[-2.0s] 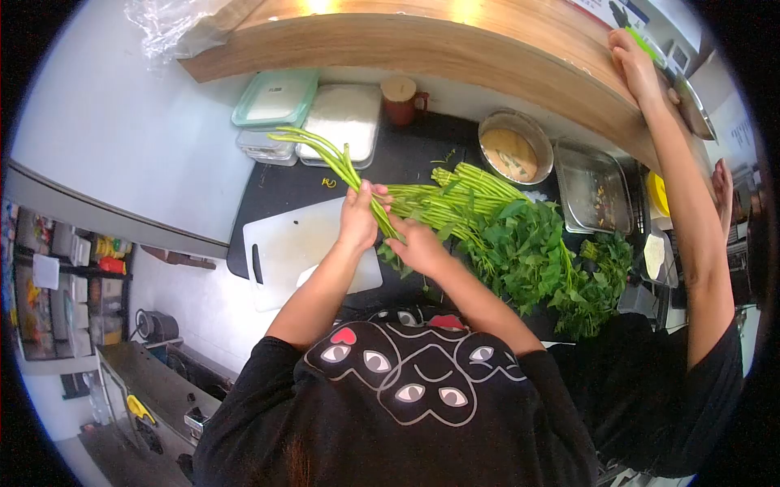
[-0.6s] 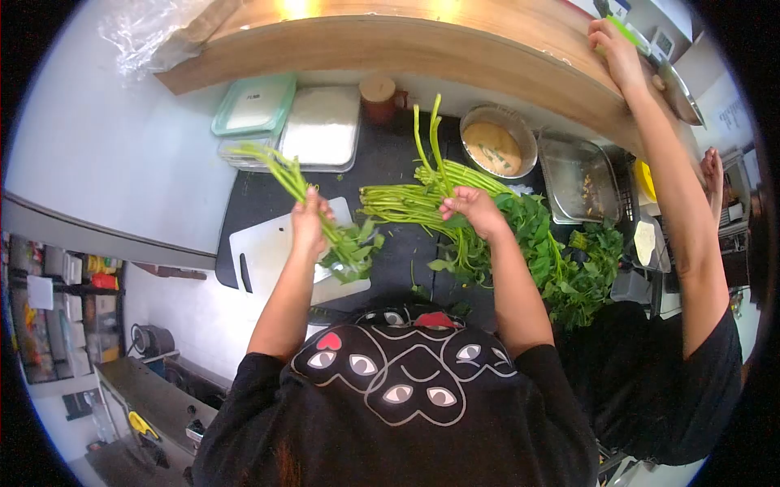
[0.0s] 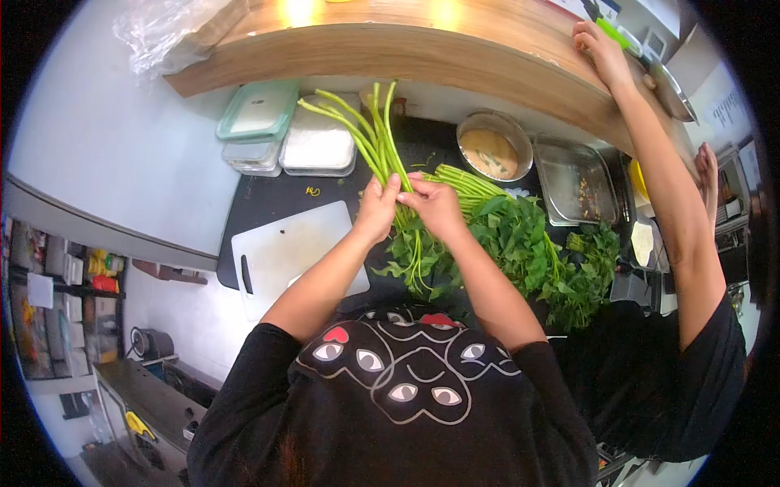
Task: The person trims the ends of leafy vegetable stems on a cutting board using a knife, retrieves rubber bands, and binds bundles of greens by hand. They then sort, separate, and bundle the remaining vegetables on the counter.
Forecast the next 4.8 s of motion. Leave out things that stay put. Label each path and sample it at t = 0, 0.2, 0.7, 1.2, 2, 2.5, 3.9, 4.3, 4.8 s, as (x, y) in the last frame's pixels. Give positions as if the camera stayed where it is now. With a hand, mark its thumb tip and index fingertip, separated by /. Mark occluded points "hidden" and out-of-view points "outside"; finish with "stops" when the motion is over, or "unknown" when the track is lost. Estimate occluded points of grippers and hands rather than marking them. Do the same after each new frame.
bunch of leafy green stems: (388, 185) (388, 183) (383, 182) (387, 183) (354, 209) (295, 226) (310, 216) (342, 197) (298, 199)
single leafy green stem: hidden hidden hidden hidden hidden hidden (413, 185) (387, 201) (399, 207)
left hand: (399, 173)/(405, 169) (398, 175)/(401, 170) (392, 166)/(391, 164) (397, 171)/(395, 165) (363, 187)/(362, 199) (283, 196)/(290, 215) (320, 197)/(326, 203) (356, 178)/(356, 184) (318, 184)/(315, 194)
right hand: (401, 197)/(401, 189) (397, 202)/(396, 185) (406, 208)/(410, 197) (407, 206)/(410, 200) (375, 241)/(386, 228) (435, 227)/(435, 214) (426, 196)/(430, 196) (400, 212)/(404, 209) (417, 219)/(416, 218)

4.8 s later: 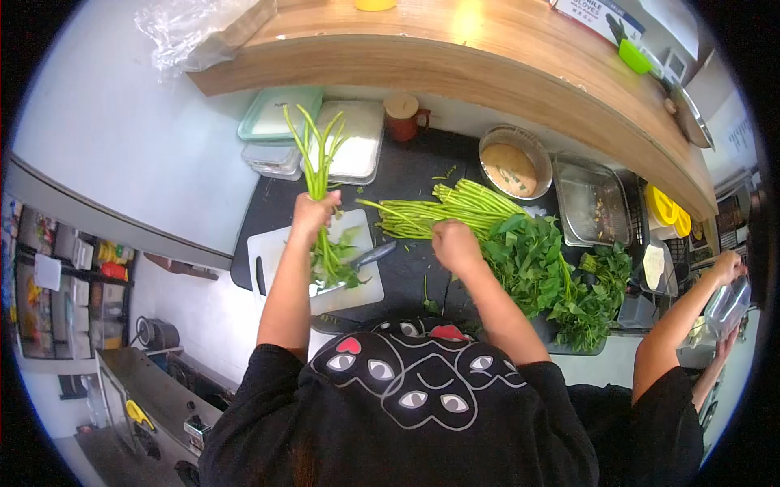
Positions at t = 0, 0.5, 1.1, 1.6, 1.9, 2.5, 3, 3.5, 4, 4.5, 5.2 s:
bunch of leafy green stems: (319, 207) (335, 208) (382, 206) (374, 209) (367, 214) (322, 218) (357, 209) (422, 208) (359, 195) (316, 192) (394, 212)
small handful of leafy green stems: hidden hidden hidden hidden hidden hidden (476, 201) (457, 205) (440, 227) (459, 233) (419, 203)
single leafy green stem: (420, 222) (423, 220) (396, 215) hidden hidden hidden hidden hidden hidden hidden hidden
left hand: (341, 193)/(337, 203) (356, 193)/(355, 202) (396, 190)/(406, 193) (386, 187)/(391, 196) (387, 202)/(387, 197) (334, 199)/(337, 201) (375, 190)/(378, 192) (443, 200)/(442, 194) (375, 199)/(371, 197) (328, 189)/(324, 191) (421, 207)/(414, 197)
right hand: (437, 235)/(436, 234) (433, 236)/(430, 234) (407, 238)/(409, 235) (405, 248)/(410, 247) (392, 261)/(396, 263) (464, 245)/(462, 233) (480, 216)/(477, 206) (460, 217)/(443, 208) (444, 238)/(435, 242) (464, 246)/(457, 247) (420, 220)/(419, 194)

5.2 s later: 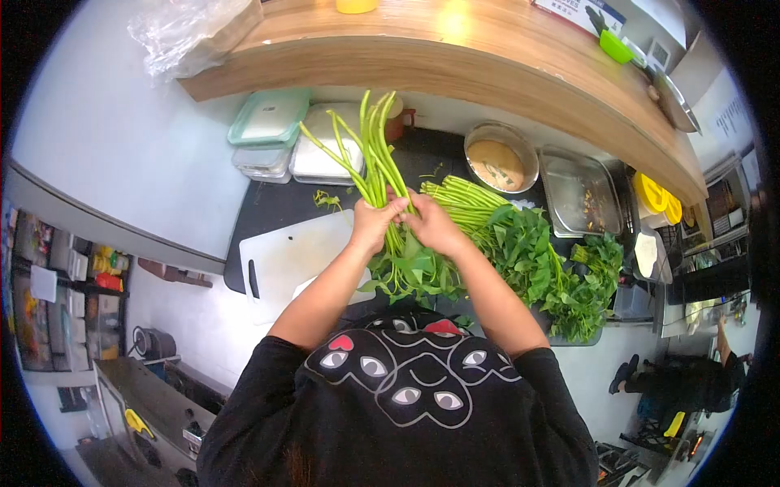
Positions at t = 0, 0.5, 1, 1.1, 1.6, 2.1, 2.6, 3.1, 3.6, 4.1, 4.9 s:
bunch of leafy green stems: (379, 207) (378, 201) (386, 196) (382, 198) (292, 214) (330, 212) (303, 225) (315, 218) (370, 200) (378, 206) (319, 205)
few long leafy green stems: hidden hidden hidden hidden hidden hidden hidden (455, 207) (416, 201) (408, 206) (423, 214)
left hand: (405, 201)/(398, 192) (390, 189)/(388, 188) (407, 187)/(396, 179) (404, 190)/(397, 185) (293, 192)/(292, 202) (359, 204)/(345, 199) (310, 202)/(305, 208) (330, 205)/(324, 205) (391, 186)/(385, 185) (399, 205)/(394, 197) (341, 190)/(334, 193)
right hand: (405, 214)/(404, 188) (407, 218)/(402, 196) (402, 214)/(400, 196) (397, 220)/(396, 202) (446, 233)/(447, 229) (384, 241)/(384, 220) (444, 249)/(451, 242) (472, 224)/(467, 233) (430, 222)/(432, 206) (412, 222)/(409, 219) (429, 232)/(419, 230)

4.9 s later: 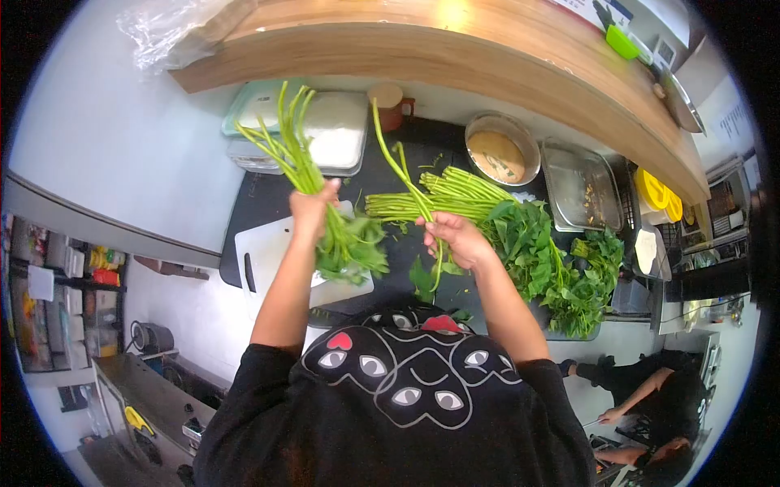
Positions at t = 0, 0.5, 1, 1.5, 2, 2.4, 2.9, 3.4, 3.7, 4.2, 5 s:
bunch of leafy green stems: (316, 197) (373, 204) (310, 188) (377, 204) (360, 198) (364, 199) (351, 210) (316, 214) (339, 209) (376, 200) (301, 211)
few long leafy green stems: (423, 207) (396, 208) (422, 212) (399, 201) (415, 200) (391, 210) hidden hidden hidden hidden hidden
left hand: (338, 182)/(331, 185) (396, 195)/(388, 190) (329, 180)/(320, 183) (400, 193)/(393, 189) (382, 188)/(378, 181) (382, 191)/(374, 184) (365, 203)/(360, 195) (336, 204)/(327, 199) (355, 197)/(349, 195) (403, 197)/(392, 193) (318, 192)/(310, 196)
right hand: (429, 226)/(419, 224) (402, 231)/(397, 215) (422, 224)/(415, 219) (404, 221)/(403, 204) (424, 217)/(421, 209) (408, 242)/(401, 220) (392, 246)/(385, 230) (465, 222)/(464, 222) (460, 210)/(453, 206) (400, 234)/(400, 207) (465, 223)/(465, 215)

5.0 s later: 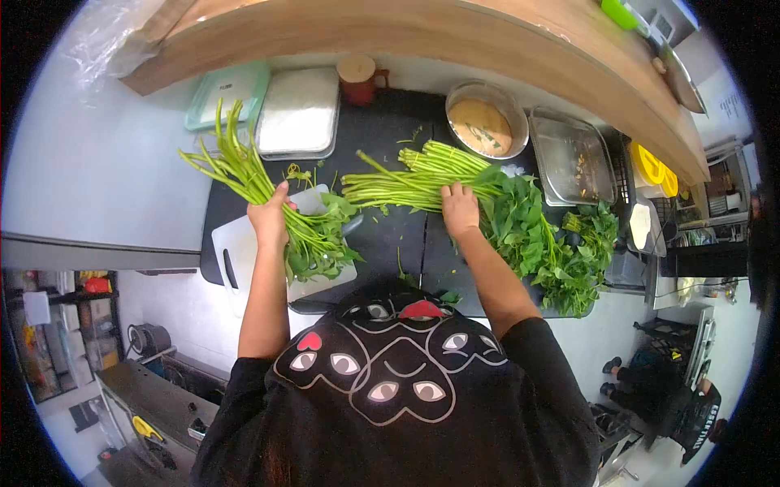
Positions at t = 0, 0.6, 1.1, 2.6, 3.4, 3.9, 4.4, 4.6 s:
bunch of leafy green stems: (271, 205) (285, 194) (357, 184) (340, 186) (326, 181) (331, 179) (330, 179) (340, 184)
few thick leafy green stems: (441, 185) (439, 169) (393, 167) (399, 158) (382, 187) (396, 179) (402, 180) (384, 179)
left hand: (286, 182)/(279, 188) (307, 183)/(300, 182) (382, 175)/(375, 167) (361, 181)/(361, 170) (335, 165)/(334, 152) (354, 165)/(347, 154) (357, 165)/(349, 157) (363, 171)/(357, 160)
right hand: (449, 201)/(448, 192) (441, 182)/(442, 171) (397, 177)/(401, 171) (382, 159)/(379, 153) (367, 205)/(372, 202) (386, 181)/(383, 174) (383, 180)/(378, 166) (376, 168)/(373, 153)

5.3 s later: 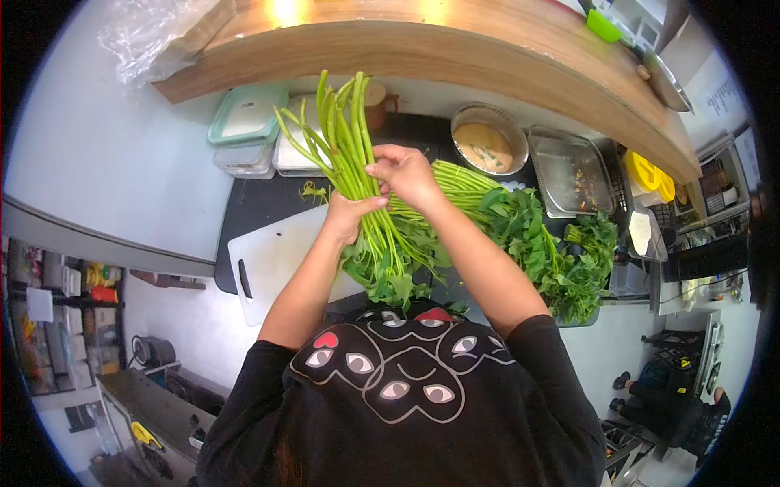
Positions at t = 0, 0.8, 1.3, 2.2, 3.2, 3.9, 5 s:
bunch of leafy green stems: (363, 197) (351, 197) (350, 204) (271, 202) (326, 191) (367, 188) (345, 187)
single leafy green stem: hidden hidden hidden (437, 230) (421, 178) hidden hidden
left hand: (385, 201)/(378, 175) (361, 185)/(363, 177) (366, 198)/(365, 190) (289, 200)/(284, 185) (350, 184)/(343, 175) (388, 186)/(382, 177) (364, 180)/(358, 167)
right hand: (368, 168)/(364, 158) (383, 204)/(381, 192) (370, 210)/(367, 204) (447, 232)/(449, 229) (426, 192)/(412, 183) (392, 202)/(393, 194) (358, 208)/(369, 196)

